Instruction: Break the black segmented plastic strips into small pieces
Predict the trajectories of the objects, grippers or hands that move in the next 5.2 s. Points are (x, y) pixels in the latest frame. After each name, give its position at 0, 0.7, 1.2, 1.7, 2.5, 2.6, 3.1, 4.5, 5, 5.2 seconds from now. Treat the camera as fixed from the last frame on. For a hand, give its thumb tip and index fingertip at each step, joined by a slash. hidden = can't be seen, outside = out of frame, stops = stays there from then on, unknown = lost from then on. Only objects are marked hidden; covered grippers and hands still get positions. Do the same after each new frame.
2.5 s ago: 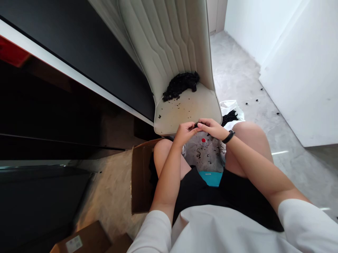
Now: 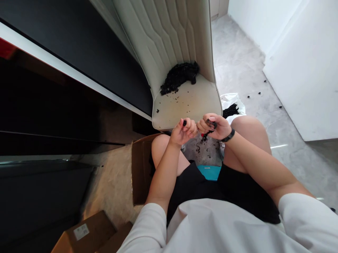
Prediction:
black segmented plastic strip: (209, 126) (210, 117) (204, 121) (199, 125) (197, 122) (195, 123) (195, 123) (202, 125) (201, 125) (202, 131)
left hand: (183, 118)/(185, 130) (199, 122)/(200, 113) (190, 122)/(191, 125) (208, 129)/(206, 125) (205, 126)/(199, 126) (203, 123)/(199, 127) (202, 121)/(195, 130) (201, 117)/(196, 126) (196, 117)/(196, 124) (194, 124)/(195, 133)
right hand: (208, 118)/(213, 126) (203, 116)/(202, 115) unknown

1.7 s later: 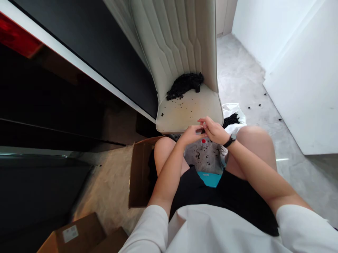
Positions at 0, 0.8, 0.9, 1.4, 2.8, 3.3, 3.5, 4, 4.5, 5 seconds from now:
black segmented plastic strip: (201, 130) (199, 127) (198, 127) (198, 127) (204, 130) (203, 130) (204, 135) (210, 131) (217, 126) (210, 133)
left hand: (209, 135)/(207, 131) (207, 131)/(201, 131) (205, 128)/(200, 132) (204, 126)/(197, 134) (204, 122)/(198, 131) (199, 122)/(198, 129) (197, 128)/(197, 137) (180, 168)/(180, 174) (192, 123)/(190, 114) (206, 136)/(206, 121)
right hand: (203, 126)/(198, 122) (199, 124)/(207, 130) (199, 126)/(206, 131) (198, 124)/(204, 132) (201, 119)/(205, 128) (203, 122)/(206, 128) (206, 128)/(209, 134) (230, 157)/(236, 160) (205, 130)/(211, 127) (203, 133)/(203, 132)

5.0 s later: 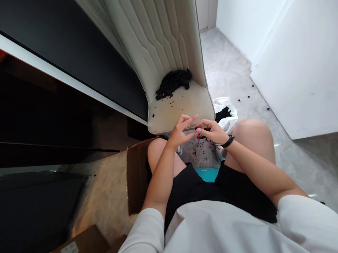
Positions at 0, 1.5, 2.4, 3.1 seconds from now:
black segmented plastic strip: (202, 129) (193, 120) (193, 117) (153, 115)
left hand: (199, 132)/(198, 117) (182, 119)/(192, 113) (184, 117)/(182, 110) (169, 124)/(176, 113)
right hand: (196, 130)/(195, 129) (195, 124)/(193, 121) (192, 112)/(192, 110) (154, 118)/(151, 112)

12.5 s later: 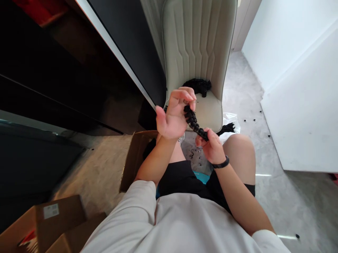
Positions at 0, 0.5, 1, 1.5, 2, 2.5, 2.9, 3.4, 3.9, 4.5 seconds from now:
black segmented plastic strip: (194, 124) (209, 131) (210, 136) (209, 140) (206, 150) (200, 148) (201, 151) (200, 152) (201, 155) (203, 158)
left hand: (164, 107)/(196, 97) (200, 132)/(193, 126) (197, 139)/(194, 132) (199, 145)/(195, 138) (203, 150)/(200, 148) (207, 152)/(206, 142) (210, 160)/(203, 153) (204, 144)/(196, 154) (203, 147)/(195, 162) (206, 159)/(196, 167)
right hand: (210, 129)/(202, 136) (234, 130)/(233, 145) (245, 134)/(243, 149) (239, 137)/(233, 147) (220, 150)/(214, 153) (207, 150)/(205, 155) (206, 150)/(210, 158) (206, 152)/(209, 159) (204, 155)/(209, 162) (205, 160)/(199, 154)

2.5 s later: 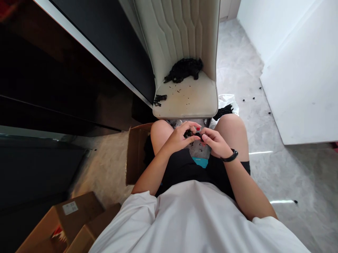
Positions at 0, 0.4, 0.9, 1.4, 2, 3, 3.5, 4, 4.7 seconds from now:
black segmented plastic strip: (193, 134) (195, 137) (194, 138) (195, 142) (198, 144) (203, 149) (201, 139) (193, 138) (192, 141)
left hand: (201, 137)/(200, 128) (204, 145)/(198, 138) (195, 130)/(190, 141) (196, 133)/(191, 149) (201, 145)/(193, 154) (203, 154)/(195, 164) (198, 154)/(207, 144) (193, 151)/(192, 124) (172, 137)/(191, 132)
right hand: (200, 136)/(200, 140) (199, 136)/(205, 143) (200, 137)/(204, 144) (199, 141)/(205, 147) (200, 146)/(193, 141) (207, 149)/(205, 144) (236, 127)/(245, 115) (205, 148)/(201, 139) (208, 150)/(208, 147)

